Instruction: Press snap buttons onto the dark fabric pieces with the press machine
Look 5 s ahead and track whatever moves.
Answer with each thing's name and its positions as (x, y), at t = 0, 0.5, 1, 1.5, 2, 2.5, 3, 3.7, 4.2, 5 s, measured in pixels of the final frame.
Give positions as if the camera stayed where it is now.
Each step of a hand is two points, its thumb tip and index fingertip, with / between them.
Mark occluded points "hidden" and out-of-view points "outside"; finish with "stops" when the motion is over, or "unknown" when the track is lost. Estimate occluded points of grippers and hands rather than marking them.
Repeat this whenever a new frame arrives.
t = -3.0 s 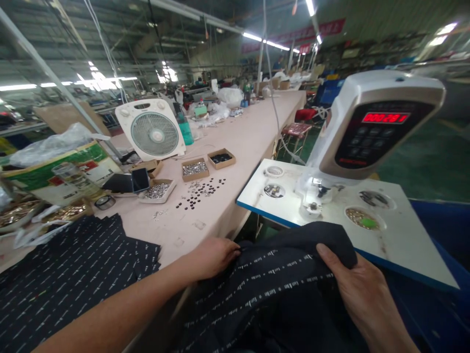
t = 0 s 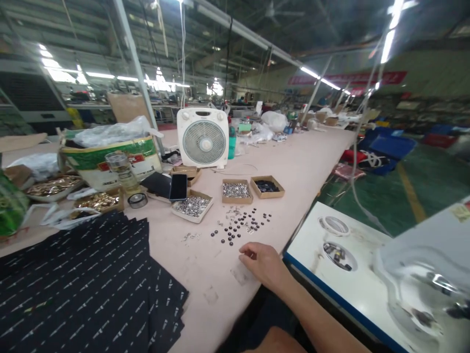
dark printed fabric piece: hidden hidden (297, 342) outside hidden hidden outside outside outside outside
right hand: (243, 256)/(239, 256) (234, 242)/(232, 247) (290, 294)/(292, 296) outside outside outside outside outside outside outside

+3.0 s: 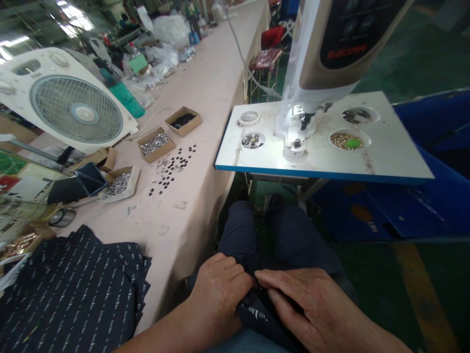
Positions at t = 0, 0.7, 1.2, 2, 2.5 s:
dark printed fabric piece: (260, 314) (254, 294) (257, 294) (258, 298) (255, 298)
left hand: (242, 293)/(249, 293) (256, 287)/(248, 282) (250, 289)/(247, 285) (263, 296)/(261, 289) (273, 296)/(274, 281)
right hand: (276, 292)/(249, 278) (268, 281)/(247, 258) (269, 277)/(251, 251) (276, 283)/(249, 251) (273, 276)/(252, 244)

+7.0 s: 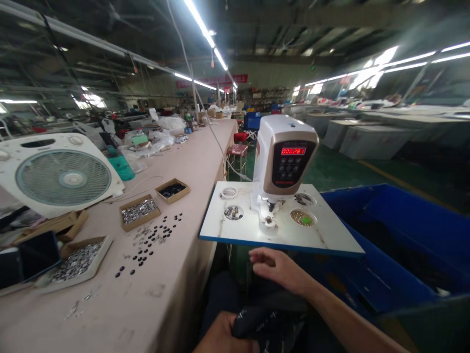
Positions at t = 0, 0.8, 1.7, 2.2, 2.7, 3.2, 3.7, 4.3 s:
dark printed fabric piece: hidden (271, 339) (272, 268) (271, 247) (270, 249) (271, 250) stops
right hand: (256, 264)/(252, 251) (271, 288)/(272, 296) (277, 229)/(273, 232) (273, 213)/(270, 216) (272, 211)/(271, 217) (272, 212)/(270, 217) (271, 212)/(269, 217) (272, 213)/(271, 214)

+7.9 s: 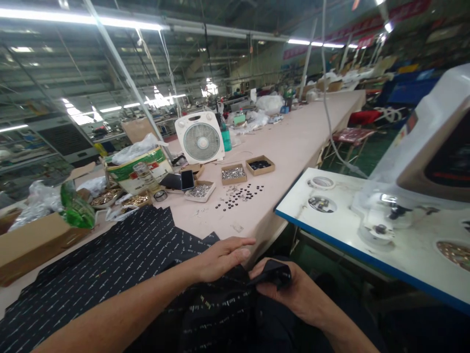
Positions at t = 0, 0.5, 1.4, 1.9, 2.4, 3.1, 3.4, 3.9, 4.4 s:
dark printed fabric piece: (217, 304) (263, 311) (286, 298) (305, 315) (310, 319) (300, 311) (293, 301) (287, 261) (295, 279)
left hand: (249, 252)/(256, 243) (272, 269)/(278, 264) (275, 267)/(268, 243) (287, 265)/(299, 259) (290, 285)/(290, 280) (292, 270)/(291, 275) (288, 278)/(291, 274) (287, 275)/(292, 272) (296, 274)/(299, 274)
right hand: (258, 285)/(254, 284) (331, 267)/(317, 263) (302, 252)/(305, 264) (300, 271)/(297, 267) (309, 274)/(317, 285) (308, 279)/(300, 269) (303, 271)/(294, 259) (276, 234)/(275, 228) (239, 203)/(238, 205)

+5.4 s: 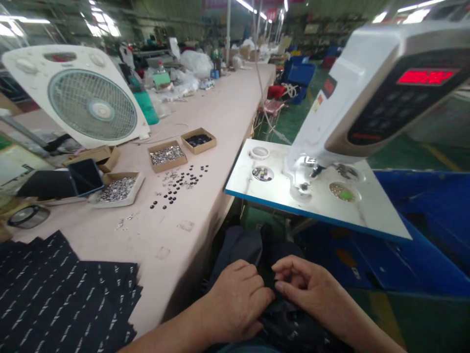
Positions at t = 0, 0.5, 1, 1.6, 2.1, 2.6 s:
dark printed fabric piece: (279, 314) (284, 315) (286, 326) (294, 327) (288, 350) (287, 335)
small metal snap button: (275, 279) (289, 335) (288, 347) (292, 352) hidden hidden
left hand: (265, 311)/(268, 300) (276, 352)/(286, 351) outside outside (265, 345)/(273, 345) outside/(270, 350)
right hand: (278, 286)/(273, 276) (296, 340)/(288, 320) (297, 348)/(283, 326) outside/(286, 339) outside/(276, 323) outside/(272, 318)

